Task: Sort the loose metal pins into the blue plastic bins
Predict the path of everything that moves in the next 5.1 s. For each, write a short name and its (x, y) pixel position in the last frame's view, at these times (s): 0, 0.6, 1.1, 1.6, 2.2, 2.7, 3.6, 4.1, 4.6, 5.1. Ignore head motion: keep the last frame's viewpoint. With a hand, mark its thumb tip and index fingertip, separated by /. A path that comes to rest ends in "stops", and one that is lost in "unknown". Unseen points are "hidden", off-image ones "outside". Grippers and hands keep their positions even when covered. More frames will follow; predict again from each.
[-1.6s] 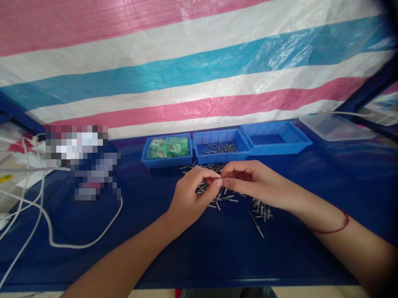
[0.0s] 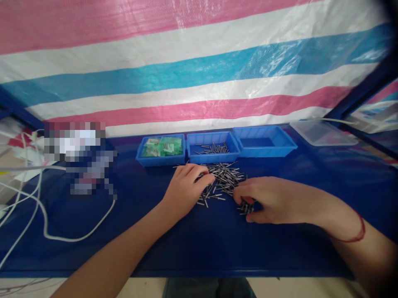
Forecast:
left hand: (211, 182)/(214, 181) (211, 192)/(215, 187) (212, 195)/(214, 193) (209, 189)/(209, 179) (216, 187)/(211, 178) (209, 184)/(208, 180) (206, 184)/(207, 174) (227, 203)/(232, 199) (230, 206)/(228, 206) (226, 199)/(228, 200)
right hand: (253, 216)/(247, 212) (236, 201)/(233, 205) (229, 197)/(223, 202) (217, 179)/(212, 178) (215, 177)/(215, 177) (211, 183)/(210, 192) (216, 182)/(213, 179) (238, 171)/(236, 176) (247, 200)/(248, 205) (257, 207)/(254, 213)

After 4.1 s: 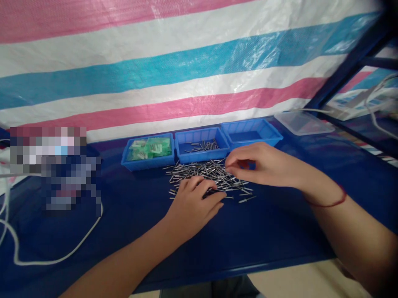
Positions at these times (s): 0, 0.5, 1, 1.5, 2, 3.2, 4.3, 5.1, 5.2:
metal pin: hidden hidden hidden (205, 179) (203, 182) (200, 163) hidden hidden hidden
left hand: (220, 202)/(224, 197) (223, 204)/(222, 204) (219, 198)/(221, 199) (199, 184)/(204, 177) (201, 185)/(201, 179) (197, 180)/(198, 168) (202, 192)/(206, 191) (206, 192)/(208, 188) (204, 189)/(207, 187)
right hand: (228, 168)/(227, 173) (240, 196)/(241, 202) (250, 202)/(248, 209) (211, 185)/(205, 180) (204, 188)/(204, 195) (207, 164)/(210, 166) (225, 181)/(220, 185) (212, 189)/(211, 192) (211, 186)/(209, 187)

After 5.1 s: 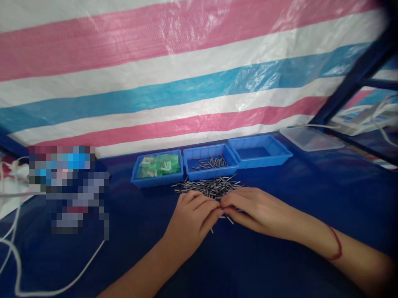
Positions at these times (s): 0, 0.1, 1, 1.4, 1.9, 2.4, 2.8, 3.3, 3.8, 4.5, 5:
metal pin: (221, 207) (219, 203) (220, 200) (213, 170) hidden hidden hidden hidden hidden hidden hidden
left hand: (220, 212)/(221, 208) (218, 209)/(221, 207) (216, 205)/(215, 205) (213, 204)/(209, 187) (208, 205)/(215, 204) (215, 199)/(220, 198) (220, 204)/(223, 197) (205, 189)/(206, 181) (206, 193)/(209, 191) (206, 193)/(210, 193) (198, 189)/(203, 184)
right hand: (227, 210)/(225, 213) (226, 207)/(223, 207) (226, 204)/(220, 203) (221, 176)/(215, 174) (265, 200)/(259, 193) (264, 225)/(254, 219) (245, 210)/(242, 214) (206, 187)/(205, 188) (208, 191)/(208, 202) (209, 196)/(212, 193) (219, 163)/(220, 158)

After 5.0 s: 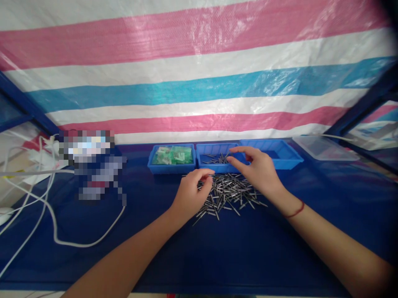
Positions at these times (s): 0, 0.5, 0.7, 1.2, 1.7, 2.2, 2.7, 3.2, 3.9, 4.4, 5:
left hand: (210, 179)/(214, 174) (210, 180)/(216, 178) (212, 182)/(218, 181) (220, 184)/(220, 182) (220, 183)/(223, 183) (220, 184)/(222, 183) (214, 182)/(218, 177) (214, 184)/(219, 184) (228, 202)/(223, 197) (231, 210)/(229, 206) (227, 205)/(226, 197)
right hand: (231, 158)/(232, 153) (225, 185)/(228, 186) (222, 186)/(224, 187) (218, 185)/(216, 189) (219, 181)/(220, 193) (223, 180)/(228, 186) (232, 160)/(234, 159) (236, 197)/(241, 203) (235, 189)/(234, 192) (236, 199)/(236, 201) (232, 196)/(234, 198)

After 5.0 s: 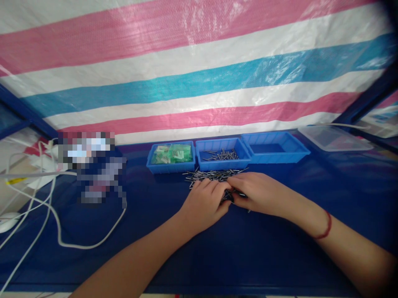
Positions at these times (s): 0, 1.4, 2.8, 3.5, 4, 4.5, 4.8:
left hand: (228, 204)/(228, 194) (225, 198)/(225, 198) (222, 184)/(224, 184) (219, 180)/(220, 181) (220, 182)/(223, 181) (215, 182)/(219, 178) (215, 184)/(221, 180)
right hand: (234, 194)/(236, 196) (232, 196)/(235, 197) (228, 181)/(227, 187) (223, 185)/(221, 184) (229, 183)/(233, 189) (237, 167)/(234, 166) (235, 191)/(237, 195)

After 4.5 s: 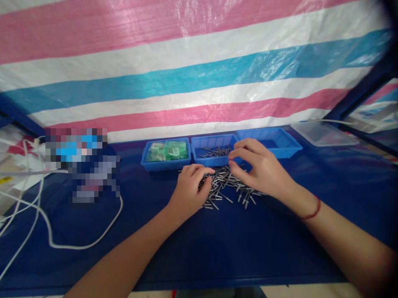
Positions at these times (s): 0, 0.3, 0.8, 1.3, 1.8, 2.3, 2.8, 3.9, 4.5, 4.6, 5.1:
metal pin: hidden hidden hidden (221, 175) (218, 177) (219, 174) (217, 167) hidden hidden hidden hidden
left hand: (210, 179)/(214, 174) (210, 180)/(216, 177) (211, 182)/(217, 180) (217, 185)/(221, 178) (216, 181)/(217, 182) (214, 178)/(215, 178) (211, 177)/(213, 169) (209, 180)/(216, 178) (210, 182)/(217, 181) stops
right hand: (232, 164)/(229, 162) (230, 187)/(232, 191) (229, 186)/(231, 189) (226, 179)/(226, 185) (218, 179)/(217, 186) (223, 177)/(222, 172) (224, 164)/(225, 164) (222, 191)/(224, 189) (223, 188)/(223, 191) (224, 188)/(225, 191) (228, 188)/(229, 190)

